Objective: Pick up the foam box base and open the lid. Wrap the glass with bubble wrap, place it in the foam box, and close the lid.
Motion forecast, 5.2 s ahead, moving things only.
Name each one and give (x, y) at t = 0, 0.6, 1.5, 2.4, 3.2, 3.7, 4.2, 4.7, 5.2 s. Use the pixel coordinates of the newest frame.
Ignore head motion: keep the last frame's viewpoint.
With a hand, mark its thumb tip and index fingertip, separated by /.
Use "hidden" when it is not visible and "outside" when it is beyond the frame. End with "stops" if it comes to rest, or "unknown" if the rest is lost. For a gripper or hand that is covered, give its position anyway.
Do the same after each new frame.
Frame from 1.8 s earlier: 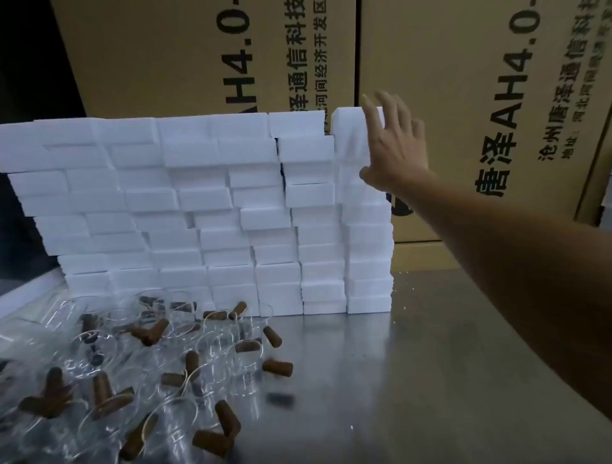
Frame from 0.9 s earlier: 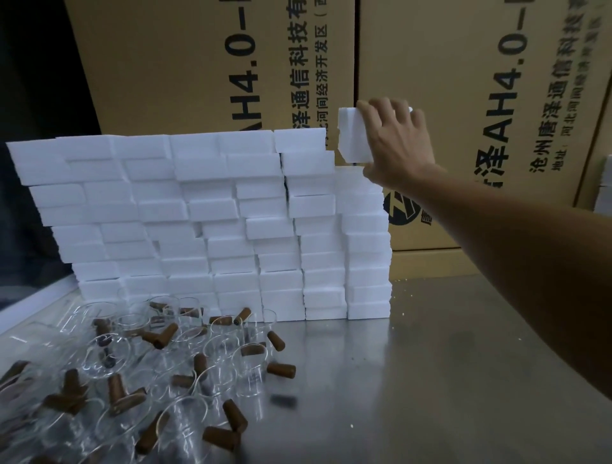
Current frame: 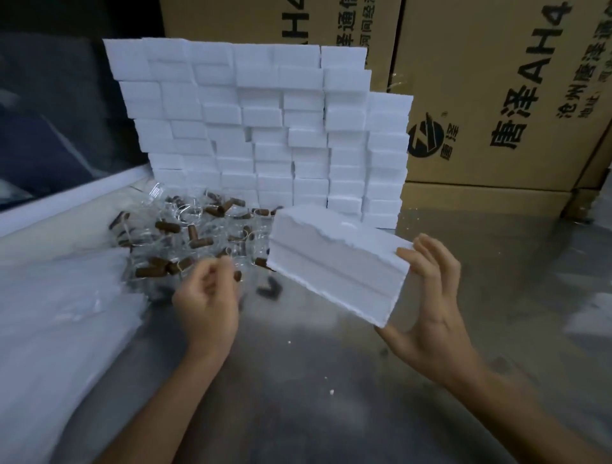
white foam box base: (330, 282) (307, 361) stops
white foam box lid: (341, 244) (305, 306) (308, 301) (291, 303) stops
glass cup with wooden handle: (194, 274) (194, 274) (194, 274) (194, 274) (218, 259) (252, 251) (294, 269) (296, 279) (300, 293)
left hand: (227, 258)/(237, 277) (240, 286)/(245, 300) (266, 289)/(261, 313) (228, 274)/(231, 290) (245, 258)/(241, 267) (291, 266)/(286, 284) (301, 267)/(282, 311) (296, 308)/(282, 241) (294, 316)/(285, 252)
right hand: (368, 311)/(398, 250) (386, 348)/(356, 297) (354, 314)/(357, 290) (377, 293)/(376, 293) (361, 295)/(357, 291) (283, 286)/(282, 263) (330, 274)/(325, 268) (339, 277)/(329, 269) (290, 321)/(307, 258)

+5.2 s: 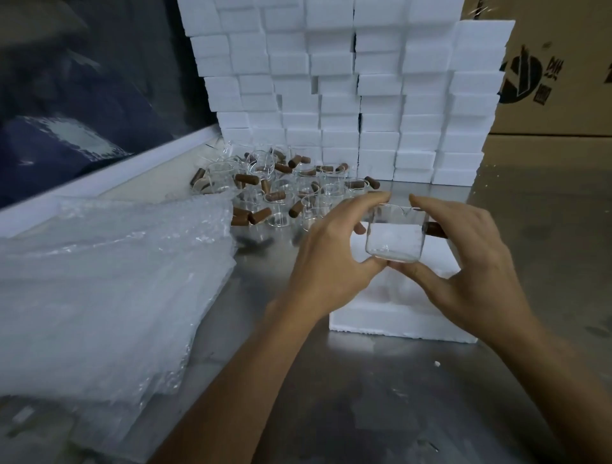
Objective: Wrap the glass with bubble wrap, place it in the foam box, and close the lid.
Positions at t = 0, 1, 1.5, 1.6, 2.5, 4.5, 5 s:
glass cup with wooden handle: (396, 233) (399, 228) (409, 222) (427, 214) (467, 193) (412, 232) (382, 198)
clear bubble wrap bag: (139, 244) (150, 235) (317, 120) (340, 127) (356, 239) (435, 261) (422, 217)
left hand: (392, 255)/(385, 189) (203, 217)/(191, 215) (266, 134)/(283, 77) (285, 147)/(322, 118) (344, 204)/(353, 195) (422, 201)/(367, 205) (377, 184)/(362, 185)
right hand: (393, 256)/(414, 192) (396, 262)/(415, 195) (394, 258)/(429, 223) (400, 252)/(445, 228) (486, 191)/(461, 216) unknown

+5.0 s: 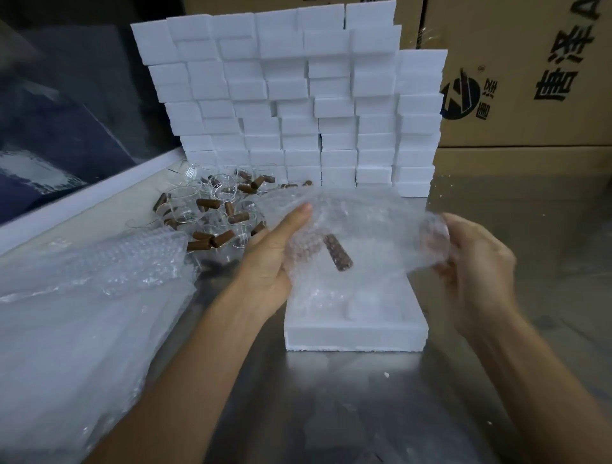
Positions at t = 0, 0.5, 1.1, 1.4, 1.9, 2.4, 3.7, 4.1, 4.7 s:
glass cup with wooden handle: (323, 222) (338, 234) (360, 255) (352, 258) (333, 257) (339, 259) (375, 269) (370, 239) (363, 263)
clear bubble wrap bag: (356, 239) (380, 210) (397, 234) (382, 235) (361, 225) (347, 247) (382, 267) (379, 239) (371, 255)
left hand: (317, 210)/(312, 207) (345, 219)/(329, 204) (366, 226)/(365, 230) (324, 207)/(351, 210) (297, 202)/(311, 196) (305, 207)/(317, 203) (387, 306)/(375, 246) (377, 272)/(366, 197) (393, 284)/(366, 260)
right hand: (432, 223)/(428, 218) (382, 232)/(361, 232) (391, 226)/(388, 244) (398, 222)/(391, 246) (394, 227)/(434, 178) (393, 228)/(396, 276) (424, 218)/(436, 267) (434, 211)/(436, 258) (376, 240)/(378, 232)

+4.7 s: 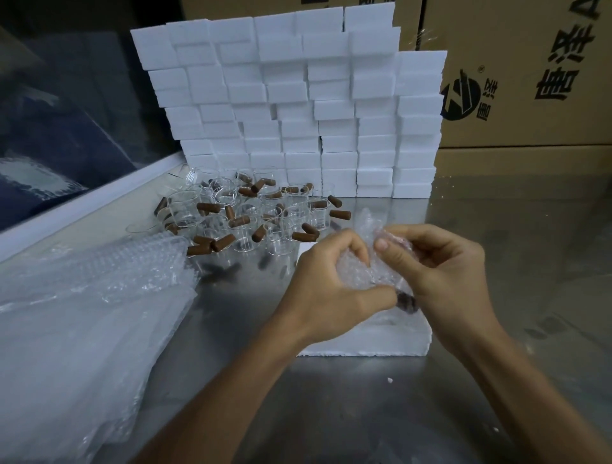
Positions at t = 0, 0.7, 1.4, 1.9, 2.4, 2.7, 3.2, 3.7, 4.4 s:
glass cup with wooden handle: (365, 268) (357, 270) (325, 252) (341, 249) (340, 254) (321, 250) (322, 256) (331, 262) (316, 280)
clear bubble wrap bag: (373, 260) (358, 268) (334, 252) (349, 249) (347, 252) (330, 250) (328, 257) (337, 260) (324, 280)
left hand: (396, 289)/(368, 265) (384, 297)/(373, 242) (362, 225)/(335, 228) (320, 270)/(351, 227) (334, 256)/(338, 240) (311, 248)/(325, 242) (319, 248)/(331, 249) (336, 292)/(332, 235) (334, 294)/(319, 249)
right hand: (378, 244)/(380, 236) (356, 263)/(362, 296) (351, 280)/(350, 234) (352, 283)/(367, 231) (371, 265)/(371, 233) (394, 231)/(380, 236) (385, 251)/(377, 248) (383, 261)/(385, 245) (364, 281)/(364, 266)

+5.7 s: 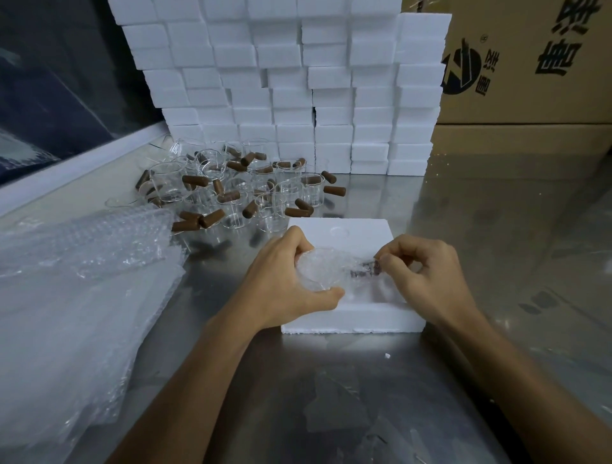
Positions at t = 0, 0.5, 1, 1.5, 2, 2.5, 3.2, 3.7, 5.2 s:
white foam box base: (354, 306) (354, 306) (354, 306) (354, 306) (354, 321) (353, 298) (358, 296) (356, 297) (364, 281)
white foam box lid: (341, 237) (341, 237) (360, 243) (360, 262) (358, 264) (353, 246) (358, 246) (356, 246) (374, 236)
left hand: (343, 293)/(309, 259) (293, 214)/(284, 221) (267, 205)/(282, 228) (287, 250)/(275, 260) (286, 250)/(301, 227) (288, 233)/(291, 210) (294, 235)/(292, 210) (292, 234)/(291, 211) (325, 219)/(322, 196)
right hand: (385, 257)/(376, 266) (408, 226)/(399, 231) (440, 215)/(433, 237) (426, 251)/(424, 250) (406, 251)/(412, 257) (382, 257)/(391, 221) (395, 242)/(396, 227) (393, 241)/(395, 226) (427, 259)/(399, 252)

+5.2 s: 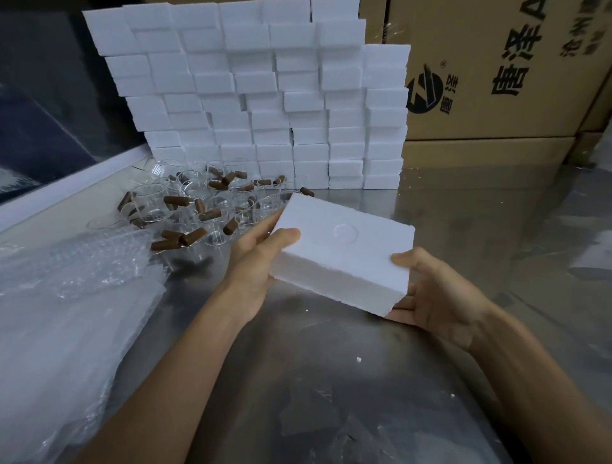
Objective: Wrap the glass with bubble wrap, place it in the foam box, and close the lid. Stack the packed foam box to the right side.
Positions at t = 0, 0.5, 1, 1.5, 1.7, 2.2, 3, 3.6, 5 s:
white foam box base: (335, 289) (389, 262) (405, 256) (436, 243) (448, 224) (434, 188) (427, 180) (422, 175) (422, 175)
white foam box lid: (344, 247) (400, 221) (412, 219) (445, 212) (459, 196) (442, 167) (431, 159) (424, 154) (424, 154)
left hand: (299, 233)/(297, 212) (391, 221)/(357, 224) (401, 207)/(383, 222) (388, 211)/(383, 231) (360, 254)/(353, 253) (374, 257)/(370, 246) unknown
right hand: (392, 266)/(371, 261) (424, 240)/(414, 242) (394, 266)/(429, 217) (427, 249)/(459, 211) (441, 223)/(473, 193) (423, 190)/(451, 168) unknown

